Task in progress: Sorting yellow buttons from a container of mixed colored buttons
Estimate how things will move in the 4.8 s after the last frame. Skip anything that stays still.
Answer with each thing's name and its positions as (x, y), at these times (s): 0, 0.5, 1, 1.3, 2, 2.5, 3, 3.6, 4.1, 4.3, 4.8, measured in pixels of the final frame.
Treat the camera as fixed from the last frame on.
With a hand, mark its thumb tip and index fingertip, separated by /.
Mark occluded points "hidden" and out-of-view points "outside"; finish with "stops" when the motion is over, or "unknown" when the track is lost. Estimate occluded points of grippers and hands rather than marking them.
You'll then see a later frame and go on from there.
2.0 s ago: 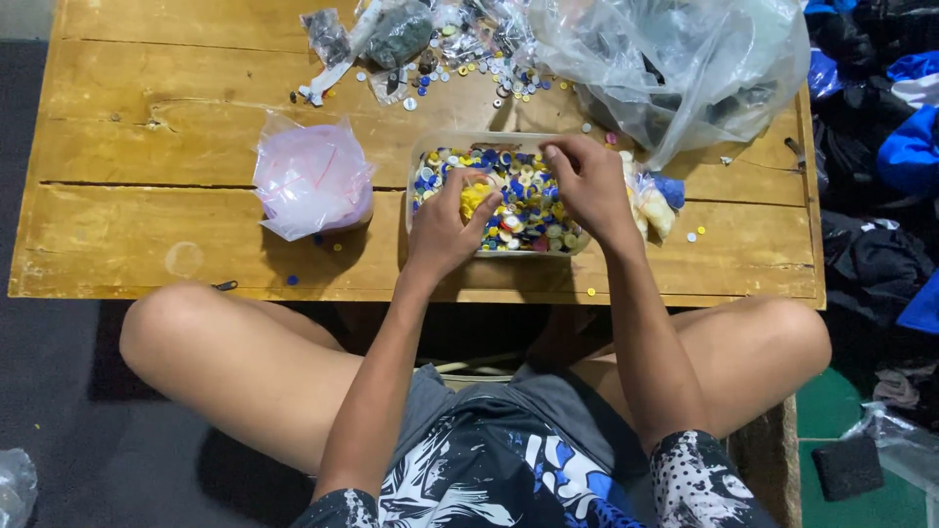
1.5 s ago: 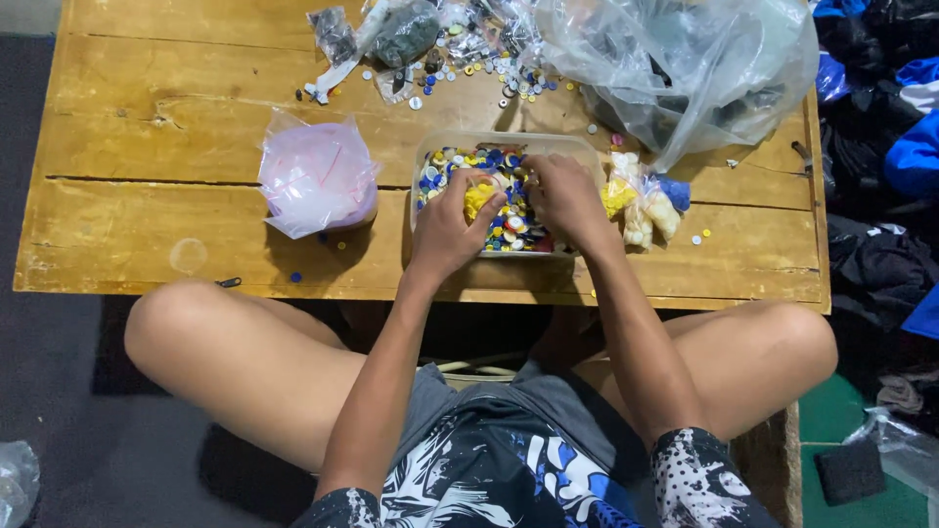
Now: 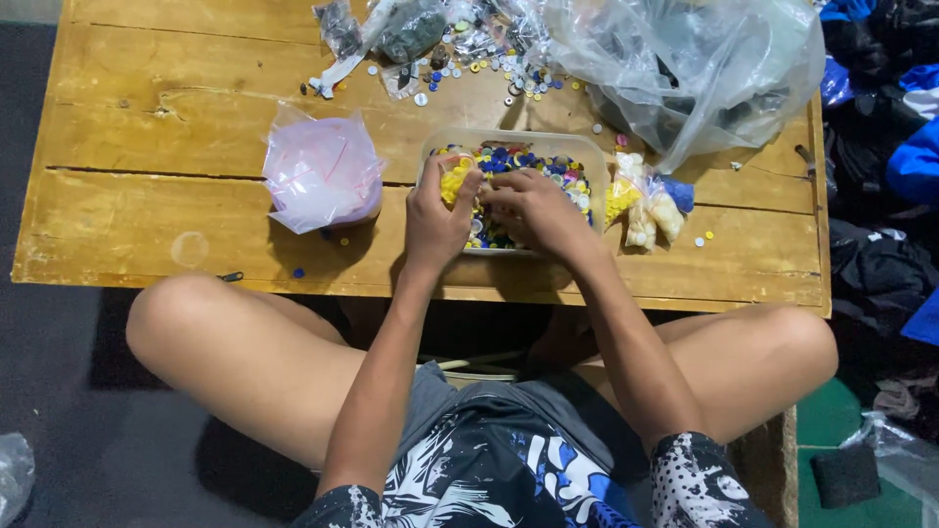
small clear bag of yellow buttons: (455, 177) (457, 179) (463, 183) (481, 193) (486, 198) (484, 188) (471, 176) (480, 186) (493, 206) (491, 203) (495, 191)
left hand: (478, 170)/(463, 162) (483, 170)/(471, 168) (490, 175)/(475, 165) (508, 196)/(491, 176) (511, 206)/(499, 184) (492, 211)/(500, 173) (488, 182)/(482, 149) (503, 201)/(494, 172) (504, 224)/(507, 190) (503, 217)/(506, 186) (506, 208)/(504, 183)
right hand: (496, 215)/(481, 200) (520, 205)/(510, 189) (501, 204)/(491, 196) (524, 171)/(516, 160) (530, 167)/(523, 159) (534, 156)/(522, 152) (502, 199)/(503, 192) (524, 179)/(520, 168) (511, 189)/(502, 183) (517, 189)/(510, 182) (516, 189)/(517, 187)

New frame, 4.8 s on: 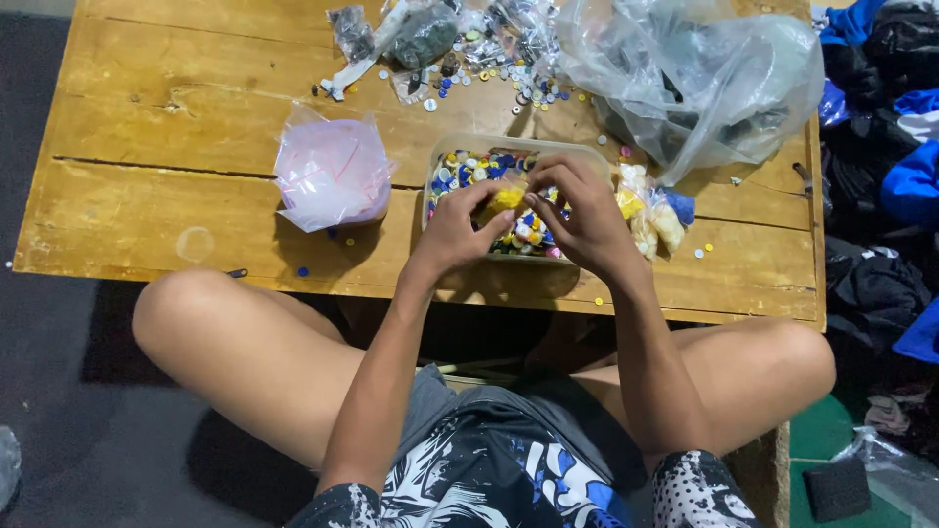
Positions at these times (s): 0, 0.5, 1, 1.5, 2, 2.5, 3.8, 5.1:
small clear bag of yellow buttons: (506, 195) (500, 198) (504, 199) (511, 201) (509, 198) (510, 194) (475, 179) (490, 188)
left hand: (516, 213)/(515, 188) (504, 218)/(502, 190) (511, 220)/(519, 185) (507, 232)/(522, 187) (510, 218)/(510, 198) (515, 217)/(514, 196) (498, 177)/(489, 166) (513, 190)/(503, 173)
right hand: (528, 194)/(529, 192) (524, 201)/(511, 182) (530, 198)/(517, 192) (535, 194)/(525, 187) (532, 197)/(525, 190) (534, 196)/(528, 187) (526, 236)/(517, 224) (544, 194)/(540, 176)

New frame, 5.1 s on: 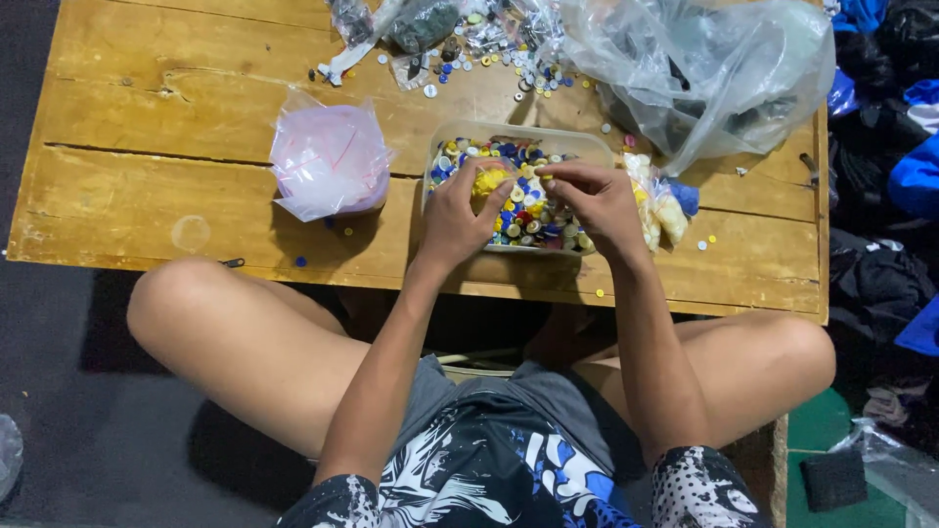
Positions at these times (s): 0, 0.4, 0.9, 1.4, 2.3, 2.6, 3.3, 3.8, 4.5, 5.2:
small clear bag of yellow buttons: (490, 179) (507, 189) (505, 188) (509, 194) (468, 170) (471, 172) (505, 189) (444, 171) (453, 162) (461, 165)
left hand: (514, 181)/(504, 164) (510, 211)/(515, 183) (516, 203)/(517, 178) (505, 217)/(517, 184) (488, 164)/(485, 155) (489, 164)/(488, 158) (511, 210)/(514, 179) (446, 163)/(445, 158) (471, 158)/(468, 149) (474, 161)/(468, 147)
right hand: (545, 186)/(542, 167) (533, 180)/(513, 158) (524, 185)/(517, 168) (528, 172)/(525, 168) (511, 191)/(500, 176) (537, 171)/(527, 156) (519, 178)/(521, 145) (466, 172)/(445, 158) (554, 184)/(547, 163) (516, 198)/(505, 188)

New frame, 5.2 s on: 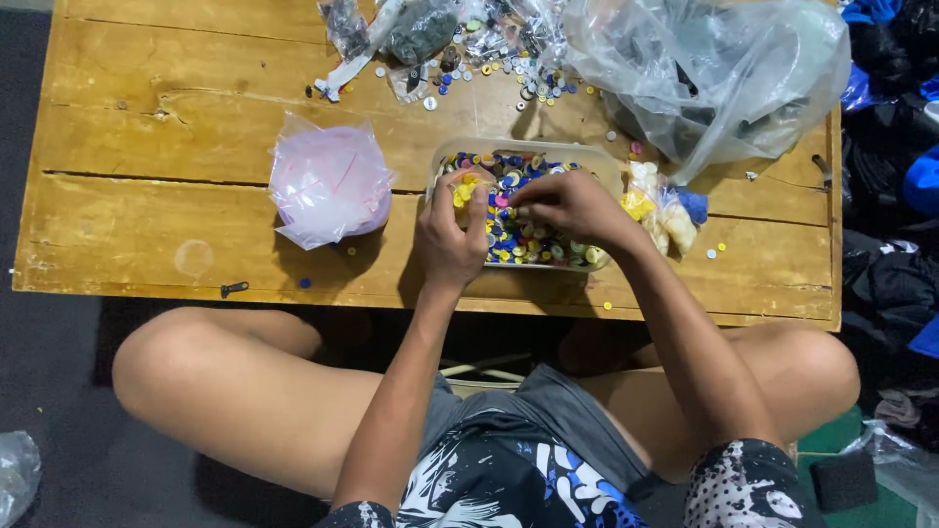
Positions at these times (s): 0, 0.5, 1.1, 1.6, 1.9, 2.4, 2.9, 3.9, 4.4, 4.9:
small clear bag of yellow buttons: (465, 189) (478, 194) (500, 206) (504, 212) (492, 202) (486, 204) (491, 204) (509, 218) stops
left hand: (479, 186)/(472, 170) (495, 191)/(487, 175) (526, 211)/(514, 194) (509, 237)/(510, 205) (512, 204)/(507, 188) (510, 201)/(497, 188) (516, 203)/(500, 189) (520, 241)/(517, 209) (527, 223)/(516, 202) (527, 222)/(514, 207)
right hand: (522, 215)/(510, 206) (536, 207)/(525, 188) (558, 179)/(553, 162) (536, 183)/(511, 178) (529, 187)/(518, 171) (520, 226)/(508, 211) (538, 196)/(532, 183) (523, 203)/(520, 188) (550, 192)/(540, 173) (572, 194)/(554, 171)

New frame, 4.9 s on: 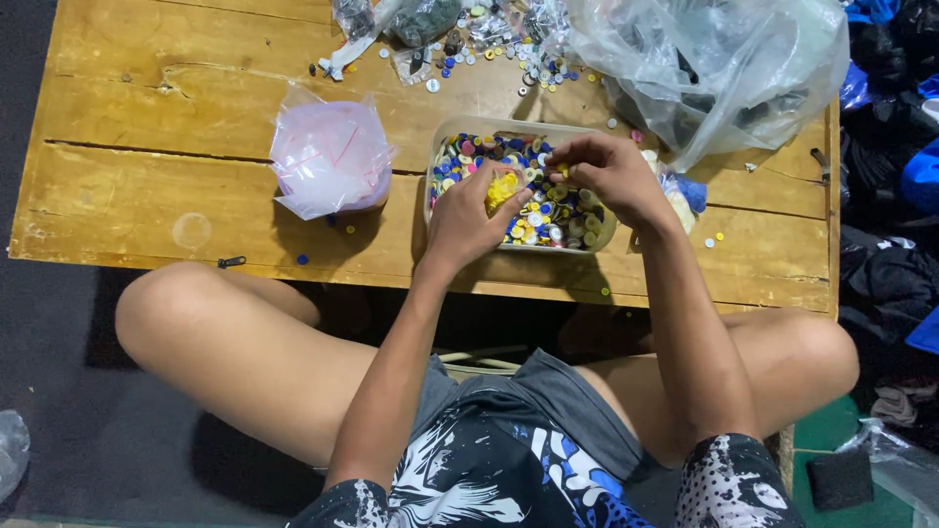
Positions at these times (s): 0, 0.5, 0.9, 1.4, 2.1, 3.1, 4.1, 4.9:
left hand: (525, 196)/(512, 182) (526, 197)/(511, 182) (525, 198)/(511, 181) (524, 200)/(510, 182) (523, 213)/(516, 188) (514, 221)/(515, 189) (517, 208)/(524, 177) (510, 204)/(519, 187)
right hand: (571, 173)/(552, 150) (561, 166)/(551, 148) (550, 169)/(547, 153) (554, 194)/(553, 186) (551, 174)/(549, 158) (532, 178)/(530, 162) (523, 188)/(519, 174) (516, 181)/(508, 172)

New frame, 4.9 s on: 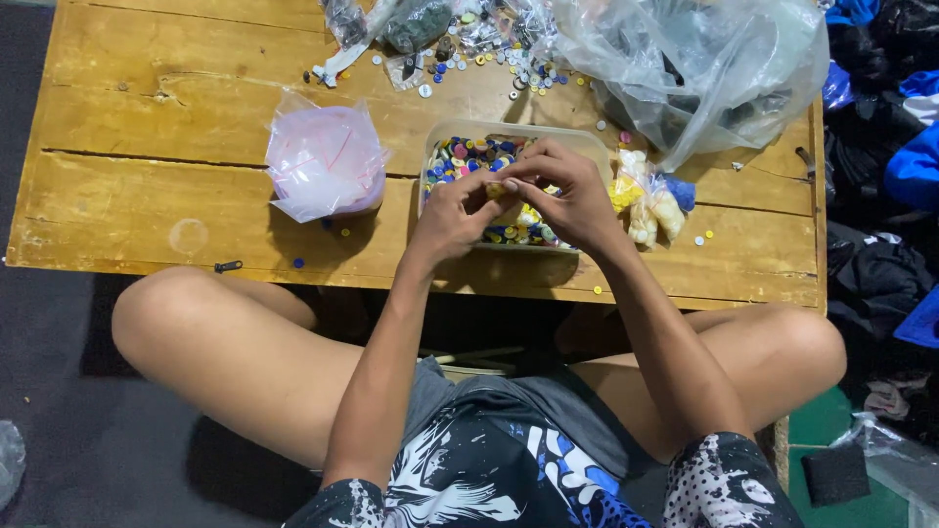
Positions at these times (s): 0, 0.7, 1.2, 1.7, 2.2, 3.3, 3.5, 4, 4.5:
small clear bag of yellow buttons: (497, 191) (503, 182) (516, 205) (701, 217) (692, 282) stops
small empty clear zip bag: hidden hidden hidden hidden hidden (322, 171) (316, 178) (299, 91) (500, 196)
left hand: (501, 203)/(510, 186) (513, 185)/(513, 169) (497, 175)/(505, 180) (516, 189)/(518, 171) (444, 174)/(441, 134) (340, 187)/(334, 173) (331, 186)/(334, 171) (299, 116)/(294, 108) (511, 215)/(495, 220)
right hand: (506, 180)/(498, 171) (519, 170)/(514, 162) (507, 187)/(508, 182) (675, 188)/(681, 181) (662, 188)/(659, 174) (619, 193)/(610, 178) (612, 196)/(603, 183) (591, 205)/(579, 188) (510, 236)/(515, 208)

